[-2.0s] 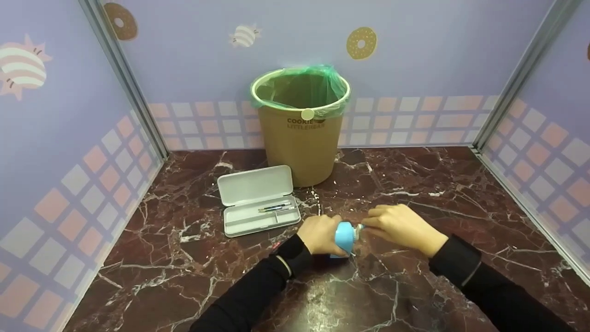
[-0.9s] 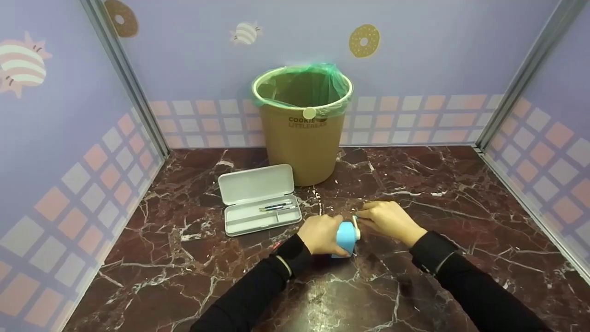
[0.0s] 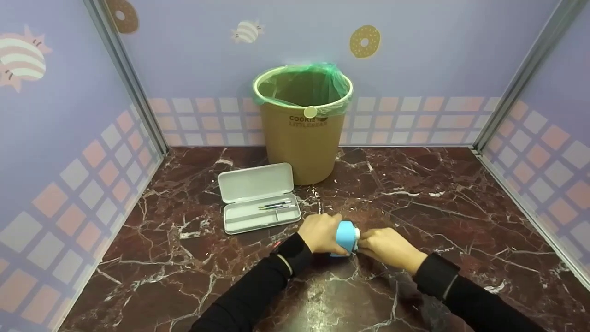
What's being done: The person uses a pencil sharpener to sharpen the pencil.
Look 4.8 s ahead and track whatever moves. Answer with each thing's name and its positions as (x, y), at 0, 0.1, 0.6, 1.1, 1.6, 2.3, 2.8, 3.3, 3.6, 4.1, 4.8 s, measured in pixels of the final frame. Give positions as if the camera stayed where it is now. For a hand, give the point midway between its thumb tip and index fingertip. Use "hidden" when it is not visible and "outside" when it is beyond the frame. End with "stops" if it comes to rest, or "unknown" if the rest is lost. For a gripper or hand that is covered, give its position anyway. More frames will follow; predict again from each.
right hand: (356, 246) (356, 249) (359, 253) (363, 228) (358, 213) (355, 229) (356, 245) (359, 252) (363, 248) (362, 225) (354, 218)

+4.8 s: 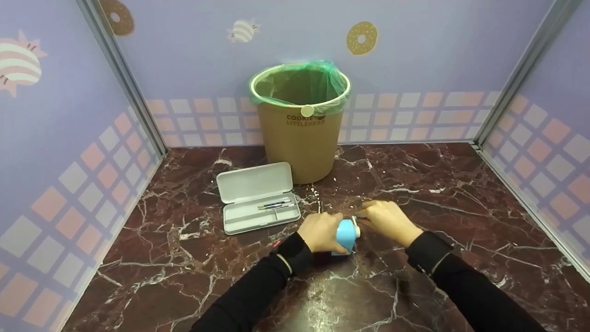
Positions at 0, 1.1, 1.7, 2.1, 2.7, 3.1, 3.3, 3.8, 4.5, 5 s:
red pencil: (277, 243) (277, 243) (277, 243) (277, 243) (277, 243) (277, 243) (277, 243) hidden hidden (314, 232)
left hand: (340, 235) (339, 234) (340, 235) (340, 234) (340, 234) (340, 234) (340, 234) (341, 234) (344, 230) (318, 228)
right hand: (353, 217) (360, 250) (362, 223) (355, 213) (358, 235) (357, 244) (357, 245) (352, 229) (343, 228) (344, 228)

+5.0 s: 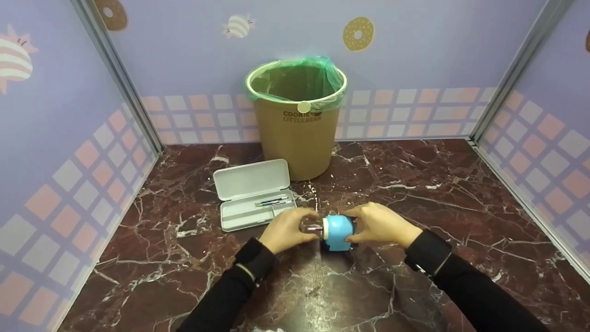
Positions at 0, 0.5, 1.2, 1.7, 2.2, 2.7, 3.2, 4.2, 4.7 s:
red pencil: (312, 229) (312, 229) (312, 229) (311, 228) (311, 228) (311, 229) (311, 228) (309, 228) (295, 229)
left hand: (316, 224) (312, 226) (310, 227) (308, 226) (306, 226) (305, 227) (305, 227) (302, 228) (285, 228)

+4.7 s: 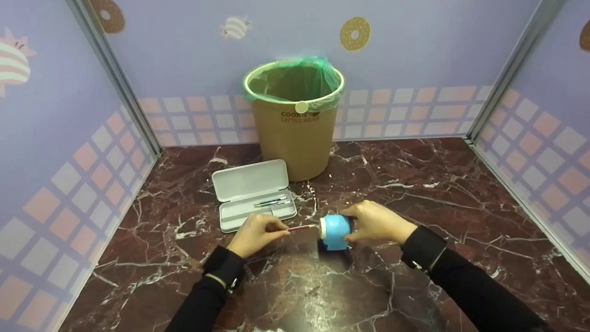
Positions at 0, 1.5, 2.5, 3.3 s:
red pencil: (294, 229) (320, 206) (326, 203) (326, 203)
left hand: (285, 229) (315, 208) (321, 207) (315, 210)
right hand: (339, 227) (337, 220) (326, 199) (324, 198)

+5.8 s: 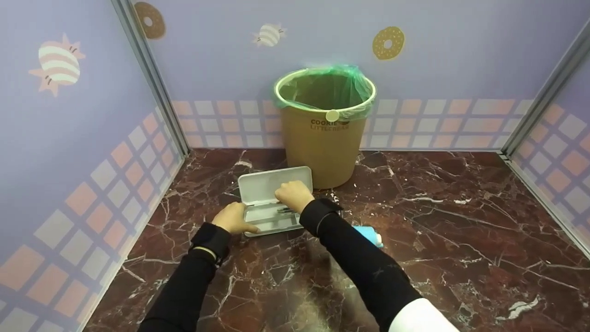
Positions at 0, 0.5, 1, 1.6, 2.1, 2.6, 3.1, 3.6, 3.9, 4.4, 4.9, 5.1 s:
red pencil: hidden (272, 207) (274, 207) (276, 208) (275, 209) (288, 208) stops
left hand: (250, 220) (250, 220) (250, 220) (251, 221) (250, 220) (251, 220) (252, 221) (253, 220) (253, 218) (255, 212) (316, 219) (336, 226)

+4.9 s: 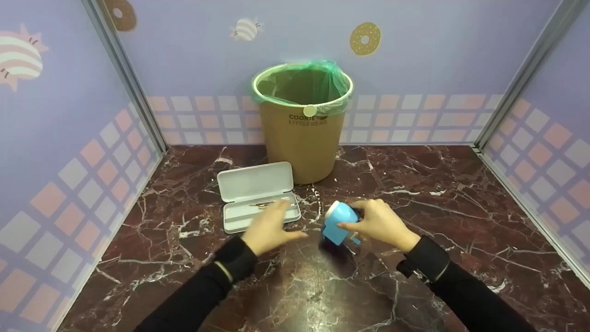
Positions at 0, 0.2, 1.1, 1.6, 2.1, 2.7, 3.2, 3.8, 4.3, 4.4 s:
blue hand-crank pencil sharpener: (339, 222) (338, 220) (338, 216) (334, 221) (344, 245) (344, 244) (343, 239) (336, 242) stops
left hand: (296, 213) (315, 220) (328, 220) (323, 225) (329, 244) (327, 241) (330, 228) (331, 242) stops
right hand: (337, 216) (336, 214) (339, 213) (349, 210) (344, 232) (347, 234) (343, 232) (334, 237) (337, 239) (338, 242)

